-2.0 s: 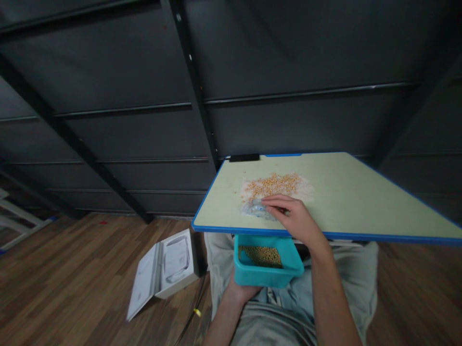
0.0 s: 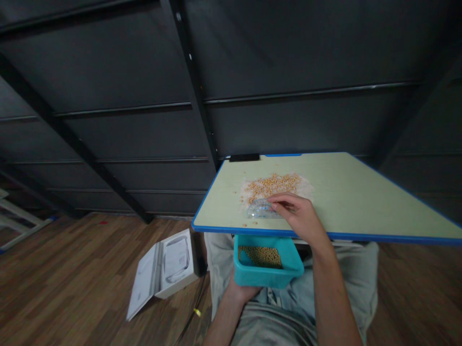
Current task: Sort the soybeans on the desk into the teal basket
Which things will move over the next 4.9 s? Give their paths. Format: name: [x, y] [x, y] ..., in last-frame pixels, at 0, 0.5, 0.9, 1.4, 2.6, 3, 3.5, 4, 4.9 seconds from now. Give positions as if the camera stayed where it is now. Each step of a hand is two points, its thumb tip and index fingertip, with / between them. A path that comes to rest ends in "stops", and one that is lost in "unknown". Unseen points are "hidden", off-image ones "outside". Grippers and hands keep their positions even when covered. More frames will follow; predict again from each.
clear plastic protractor: [263, 209] [259, 217] [263, 206] [261, 209] [257, 219] [261, 210] [271, 200] [268, 204] [267, 204]
right hand: [273, 205]/[266, 204] [267, 211]/[263, 211] [273, 204]/[268, 203] [270, 207]/[266, 206] [267, 215]/[262, 215] [270, 206]/[265, 207] [283, 197]/[276, 196] [279, 200]/[272, 201] [278, 201]/[271, 201]

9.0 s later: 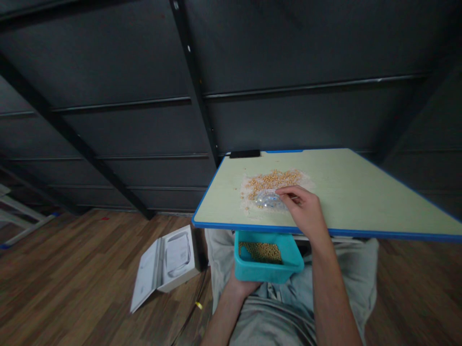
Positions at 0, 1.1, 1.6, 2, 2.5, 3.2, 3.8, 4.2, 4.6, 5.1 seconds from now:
clear plastic protractor: [270, 199] [269, 202] [269, 202] [268, 203] [268, 204] [267, 204] [267, 204] [261, 209] [263, 204] [269, 200]
left hand: [254, 243]/[267, 241] [254, 248]/[265, 246] [254, 251]/[262, 251] [255, 252]/[262, 247] [255, 249]/[262, 252] [256, 248]/[264, 250] [255, 249]/[263, 249] [255, 249]/[265, 249] [256, 247]/[266, 246] [256, 243]/[269, 243]
right hand: [283, 196]/[276, 195] [282, 197]/[275, 197] [280, 197]/[273, 197] [280, 198]/[273, 198] [281, 198]/[273, 199] [279, 197]/[273, 197] [279, 199]/[271, 198] [273, 205]/[268, 204] [275, 200]/[268, 203] [281, 197]/[273, 199]

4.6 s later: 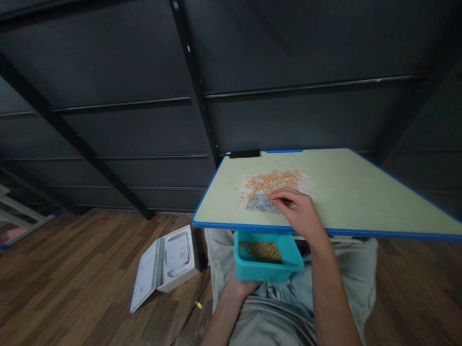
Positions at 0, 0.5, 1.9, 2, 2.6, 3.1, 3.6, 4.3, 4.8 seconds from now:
clear plastic protractor: [263, 204] [268, 199] [264, 205] [264, 204] [262, 208] [260, 214] [260, 214] [268, 198] [280, 188]
right hand: [275, 200]/[268, 203] [281, 197]/[273, 198] [277, 200]/[270, 203] [277, 199]/[271, 202] [274, 203]/[268, 206] [272, 208]/[266, 210] [270, 208]/[265, 210] [281, 196]/[272, 197] [293, 192]/[284, 192]

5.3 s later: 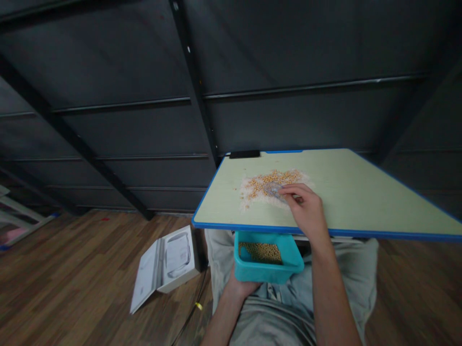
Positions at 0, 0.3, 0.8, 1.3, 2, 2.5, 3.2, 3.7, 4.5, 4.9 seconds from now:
clear plastic protractor: [276, 191] [273, 193] [269, 198] stops
right hand: [286, 193]/[278, 194] [283, 195]/[276, 196] [282, 196]/[275, 197] stops

